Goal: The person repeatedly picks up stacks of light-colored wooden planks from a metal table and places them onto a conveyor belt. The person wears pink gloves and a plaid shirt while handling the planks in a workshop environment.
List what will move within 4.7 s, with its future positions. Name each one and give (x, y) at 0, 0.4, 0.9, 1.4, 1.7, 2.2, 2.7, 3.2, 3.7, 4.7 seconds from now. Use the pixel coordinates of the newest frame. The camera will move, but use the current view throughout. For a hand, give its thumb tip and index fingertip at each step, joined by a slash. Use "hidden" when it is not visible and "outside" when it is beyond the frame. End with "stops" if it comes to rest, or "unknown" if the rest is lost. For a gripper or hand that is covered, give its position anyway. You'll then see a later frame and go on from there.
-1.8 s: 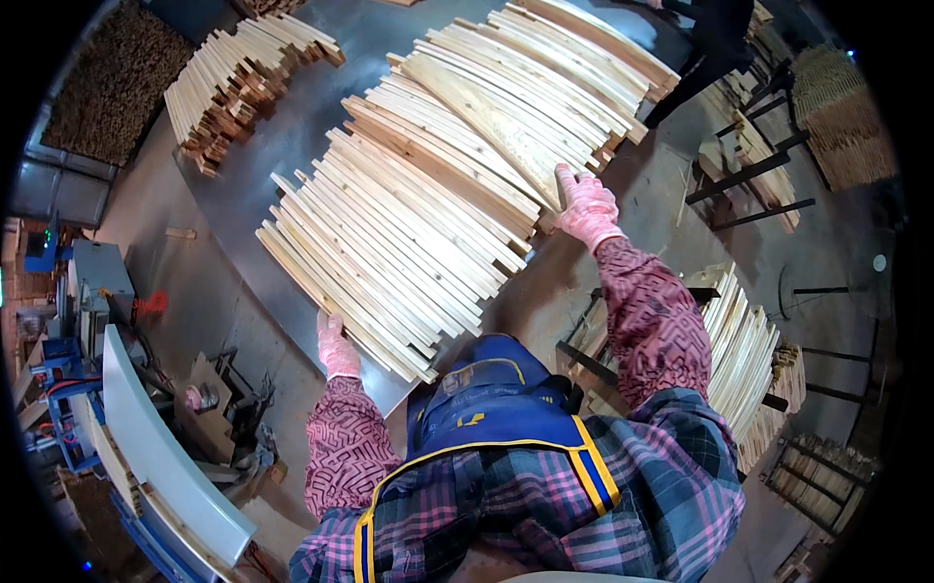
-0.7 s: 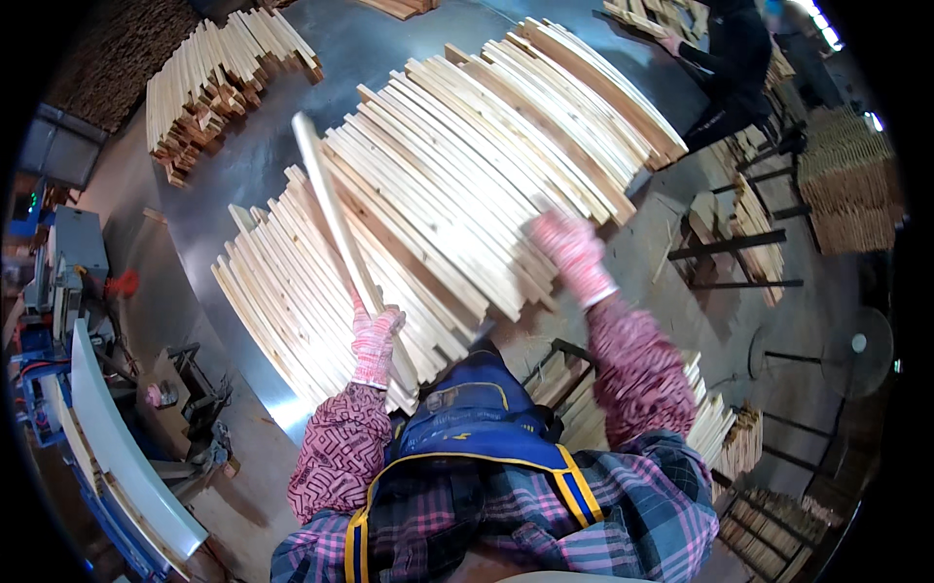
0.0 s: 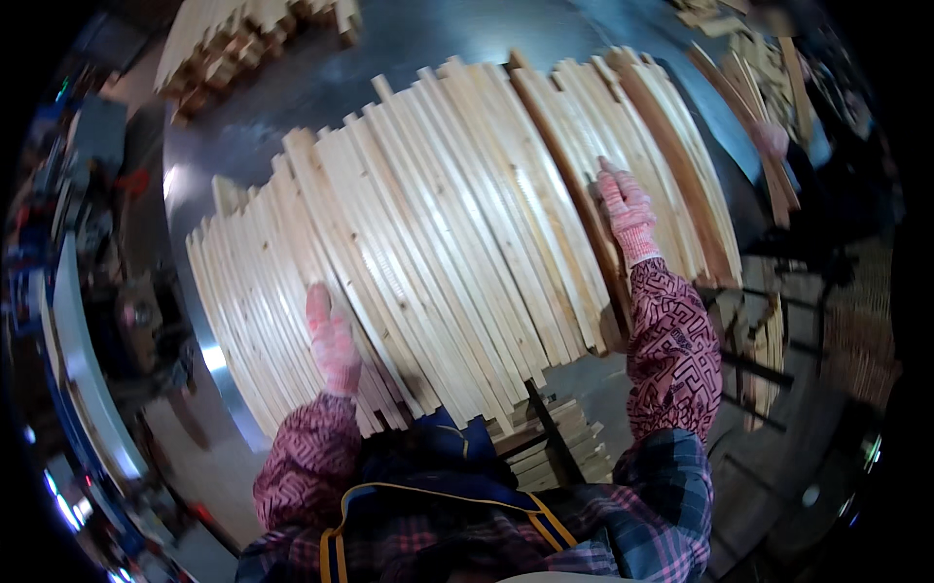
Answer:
single wooden plank: (333, 262) (361, 260) (292, 335) (147, 464) (139, 479) hidden hidden hidden hidden hidden
bundle of pale wooden planks: (460, 240) (457, 230) (393, 282) (160, 397) (143, 420) (119, 410) (112, 423) (98, 422) stops
bundle of pale wooden planks: (255, 306) (255, 306) (255, 306) (255, 306) (255, 306) (255, 306) (255, 306) (255, 306) (255, 306) (239, 354)
left hand: (342, 310)/(321, 287) (369, 280)/(346, 262) (300, 356)/(291, 311) (154, 480)/(143, 448) (137, 489)/(133, 467) (102, 443)/(93, 446) (101, 464)/(101, 466) (76, 405)/(61, 399) (233, 398)/(230, 364) (235, 390)/(218, 344)
right hand: (596, 184)/(596, 167) (573, 189)/(565, 183) (525, 270)/(514, 255) (134, 423)/(148, 399) (108, 422)/(117, 409) (106, 416)/(107, 405) (103, 441)/(112, 427) (228, 440)/(240, 430) (388, 396)/(429, 386) (261, 366)/(261, 353)

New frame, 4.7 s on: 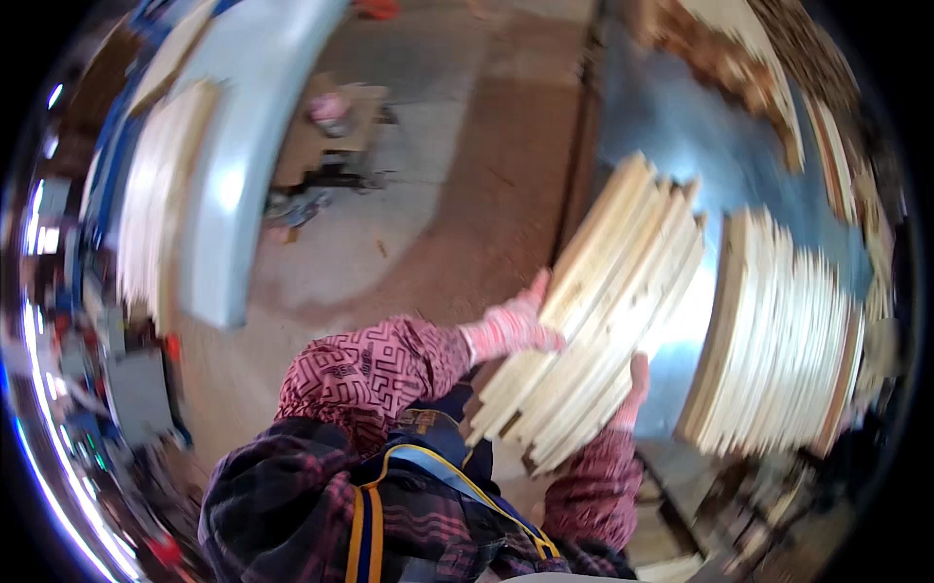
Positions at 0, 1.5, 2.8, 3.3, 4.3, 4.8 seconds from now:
bundle of pale wooden planks: (163, 197) (222, 180) (238, 176) (206, 157) outside outside
bundle of pale wooden planks: (591, 313) (182, 231) (152, 219) (139, 201) outside outside
few wooden planks: hidden (151, 190) (154, 178) (129, 175) (144, 164) (144, 164)
single wooden plank: hidden hidden hidden (177, 188) (250, 182) (248, 215)
left hand: (556, 347)/(535, 268) (151, 270)/(148, 250) (153, 271)/(149, 244) (128, 247)/(123, 240) (113, 192)/(107, 186) (114, 188)/(104, 184)
right hand: (643, 355)/(615, 331) (360, 228)/(397, 213) (281, 243)/(319, 234) (210, 158)/(231, 154) (232, 172)/(270, 164) (231, 191)/(263, 188)

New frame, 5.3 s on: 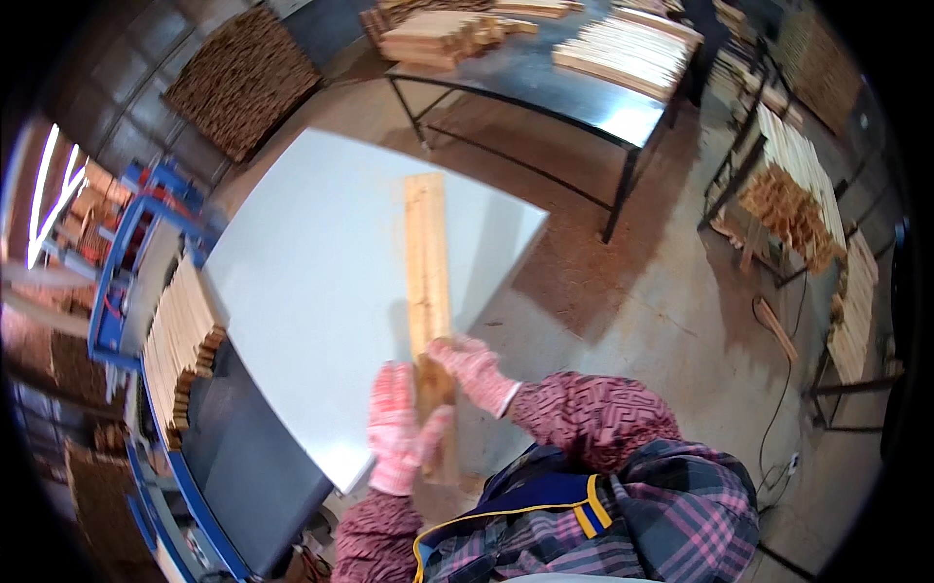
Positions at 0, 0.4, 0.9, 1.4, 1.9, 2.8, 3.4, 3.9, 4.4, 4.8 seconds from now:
single wooden plank: (429, 313) (611, 172) (603, 141) (592, 104) (595, 93) (566, 113) (573, 116) (571, 117) (590, 114) (560, 119)
bundle of pale wooden planks: (613, 63) (613, 63) (613, 63) (613, 63) (622, 67) (601, 66) (605, 74) (609, 72) (614, 93) (596, 93)
bundle of pale wooden planks: (639, 38) (639, 38) (639, 38) (639, 38) (642, 51) (632, 36) (626, 37) (637, 39) (615, 37) (615, 37)
left hand: (443, 412)/(404, 367) (621, 243)/(590, 214) (622, 146)/(606, 144) (605, 104)/(593, 110) (618, 92)/(601, 107) (584, 113)/(569, 122) (599, 115)/(586, 131) (598, 119)/(588, 131) (604, 110)/(584, 121) (558, 109)/(546, 123)
right hand: (431, 346)/(429, 341) (624, 239)/(622, 212) (683, 200)/(681, 206) (687, 109)/(687, 113) (678, 55)/(687, 55) (677, 66)/(679, 66) (649, 53)/(663, 62) (663, 64)/(667, 66) (672, 104)/(672, 112) (658, 111)/(651, 109)

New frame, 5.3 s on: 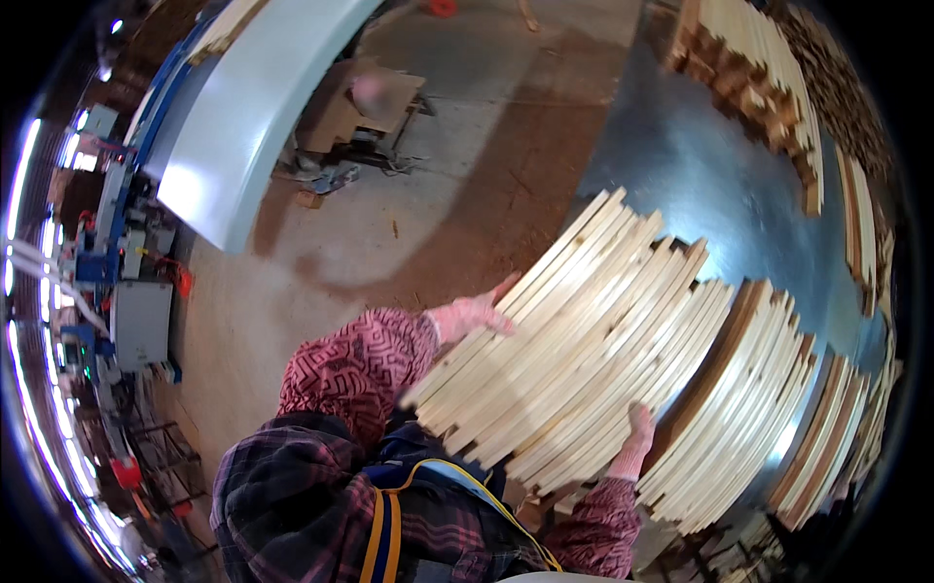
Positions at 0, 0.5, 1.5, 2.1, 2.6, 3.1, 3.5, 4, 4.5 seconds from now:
single wooden plank: (508, 299) (310, 191) hidden hidden hidden hidden hidden hidden hidden
bundle of pale wooden planks: (566, 347) (473, 207) hidden hidden hidden hidden hidden hidden hidden
bundle of pale wooden planks: (733, 408) (733, 408) (733, 408) (741, 386) (725, 383) (657, 380) (623, 403) outside outside
left hand: (515, 329)/(518, 276) (306, 254)/(326, 188) (360, 136)/(375, 102) (674, 385)/(678, 360) (698, 281)/(689, 258) (625, 346)/(632, 319) (505, 446)/(517, 334) outside outside
right hand: (645, 397)/(639, 387) (547, 274)/(533, 255) (486, 292)/(503, 277) (754, 466)/(755, 478) (734, 450)/(734, 446) (720, 448)/(704, 424) (770, 451)/(757, 404) outside/(626, 548) (584, 578)/(532, 560)

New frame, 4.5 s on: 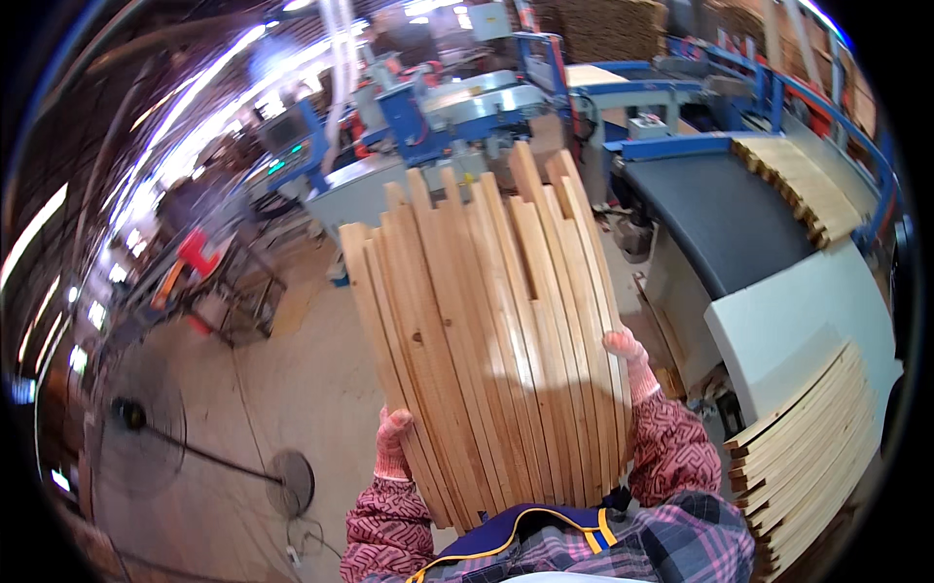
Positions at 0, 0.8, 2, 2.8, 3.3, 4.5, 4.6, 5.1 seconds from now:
bundle of pale wooden planks: (489, 343) (694, 312) (718, 366) (714, 353) (711, 358) (680, 279) (693, 282) (678, 259)
left hand: (408, 411)/(427, 385) (629, 242)/(645, 261) (712, 272)/(718, 281) (707, 267)/(715, 279) (710, 267)/(715, 277) (662, 223)/(670, 208) (660, 219)/(665, 207) (755, 357)/(780, 331)
right hand: (610, 337)/(595, 330) (749, 381)/(744, 378) (770, 429)/(764, 426) (776, 415)/(764, 413) (768, 433)/(759, 432) (732, 296)/(735, 319) (731, 288)/(738, 319) unknown

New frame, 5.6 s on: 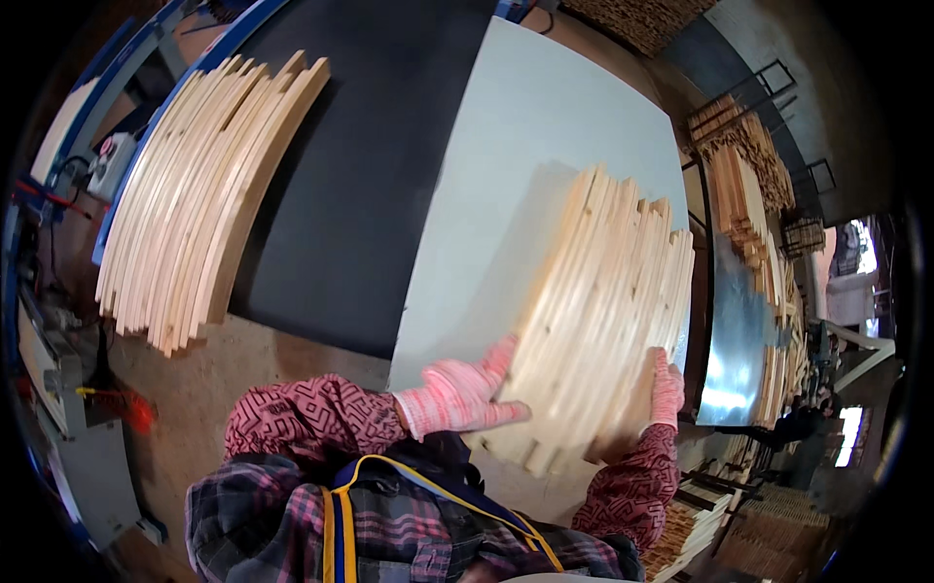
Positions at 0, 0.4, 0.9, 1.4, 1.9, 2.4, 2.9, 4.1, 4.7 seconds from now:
bundle of pale wooden planks: (598, 321) (349, 243) (316, 229) (339, 231) (345, 215) (345, 215) (345, 215) (345, 215) hidden
few wooden planks: hidden (480, 238) (469, 221) (498, 237) (512, 244) (508, 283) (520, 263) (446, 273) hidden
single wooden plank: hidden hidden (433, 221) (418, 205) (460, 224) (430, 226) (430, 226) hidden hidden
left hand: (520, 408)/(505, 336) (276, 342)/(245, 288) (303, 400)/(289, 347) (393, 359)/(416, 310) (459, 376)/(453, 350) (192, 241)/(180, 203) (107, 167)/(106, 146) (461, 295)/(437, 236) (719, 443)/(733, 423)
right hand: (661, 353)/(664, 366) (487, 265)/(522, 234) (435, 228)/(512, 205) (491, 267)/(549, 222) (495, 265)/(548, 232) (492, 315)/(553, 282) (486, 308)/(562, 276) (568, 536)/(574, 528) (653, 518)/(651, 516)

